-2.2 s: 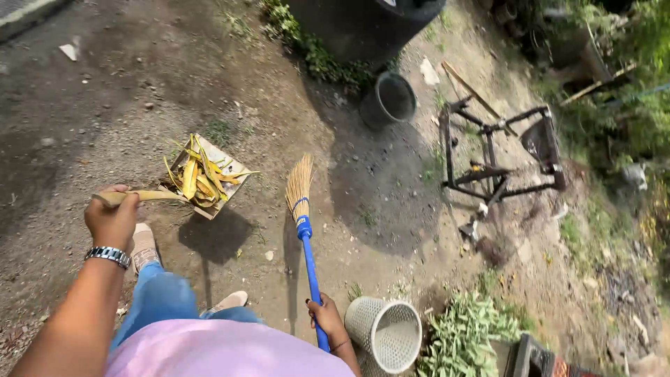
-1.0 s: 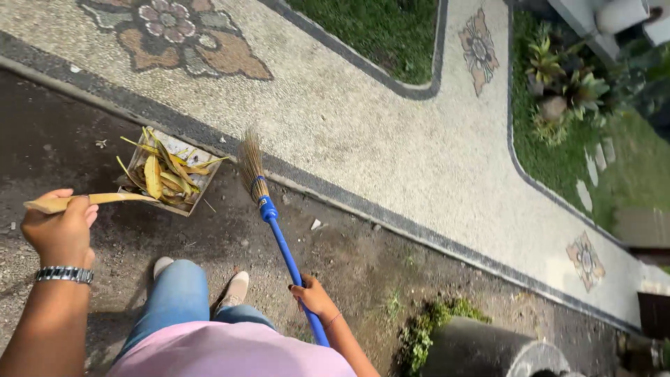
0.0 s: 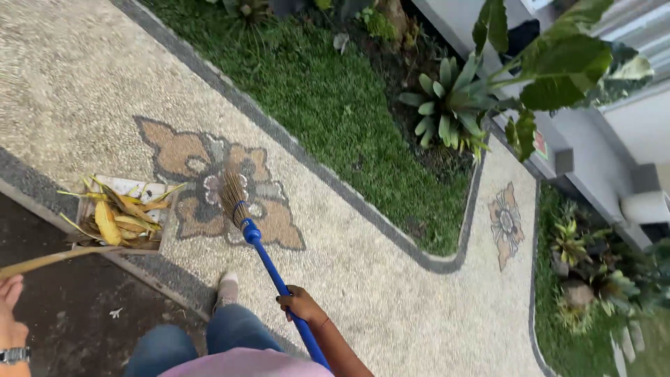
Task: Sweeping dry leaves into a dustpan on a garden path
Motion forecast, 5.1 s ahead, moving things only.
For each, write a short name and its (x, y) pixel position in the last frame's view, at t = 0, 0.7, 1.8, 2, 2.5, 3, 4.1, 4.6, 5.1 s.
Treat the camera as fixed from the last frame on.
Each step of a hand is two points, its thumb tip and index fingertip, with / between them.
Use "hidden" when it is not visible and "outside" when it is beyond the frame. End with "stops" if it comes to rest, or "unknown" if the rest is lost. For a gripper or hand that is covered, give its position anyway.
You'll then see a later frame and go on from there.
blue-handled straw broom: (258, 245) (176, 58) outside outside outside outside hidden hidden hidden
dustpan with long wooden handle: (120, 218) (37, 32) outside outside outside outside hidden hidden hidden
pile of dry yellow leaves: (118, 216) (34, 28) outside outside outside outside hidden hidden hidden
right hand: (276, 302)/(280, 301) (213, 109)/(216, 111) outside outside outside outside unknown

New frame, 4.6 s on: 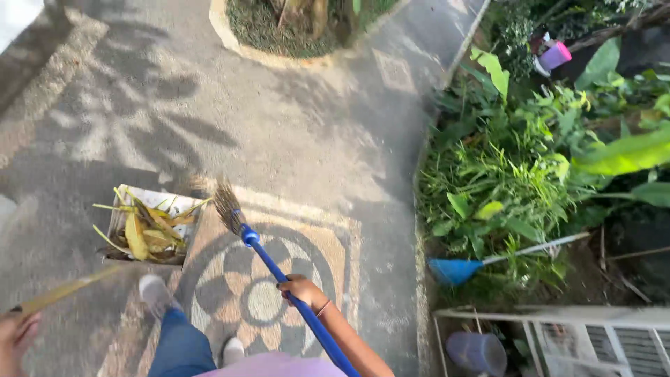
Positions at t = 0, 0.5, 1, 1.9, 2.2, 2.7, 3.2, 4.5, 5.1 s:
blue-handled straw broom: (262, 253) (233, 132) (224, 35) outside outside outside outside outside outside
dustpan with long wooden handle: (150, 228) (123, 87) outside outside outside outside outside outside outside
pile of dry yellow leaves: (148, 229) (124, 117) (130, 15) outside outside outside outside outside outside
left hand: (36, 324)/(41, 298) (51, 89)/(37, 83) outside outside outside outside outside outside outside
right hand: (282, 289)/(284, 294) (256, 167)/(259, 168) (240, 55)/(242, 58) outside outside outside outside outside outside

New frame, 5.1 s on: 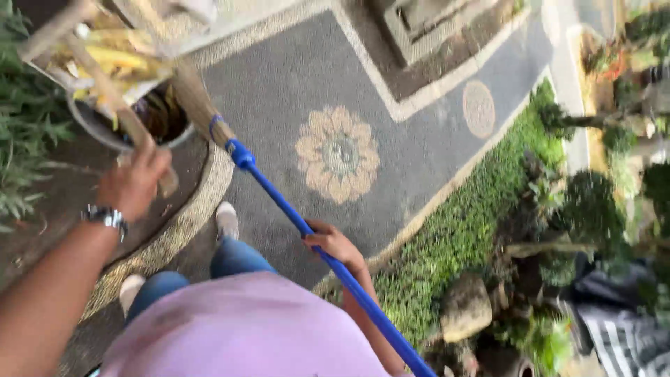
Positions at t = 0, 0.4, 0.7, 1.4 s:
blue-handled straw broom: (264, 183) (296, 153) (308, 145) (262, 174)
dustpan with long wooden handle: (99, 58) (118, 62) (116, 37) (41, 219)
pile of dry yellow leaves: (113, 65) (153, 108) stops
left hand: (150, 181)/(162, 162) (151, 183)/(181, 165) (147, 170)/(171, 148) outside
right hand: (306, 242)/(306, 241) (354, 206)/(341, 202) (367, 197)/(350, 182) (365, 199)/(341, 180)

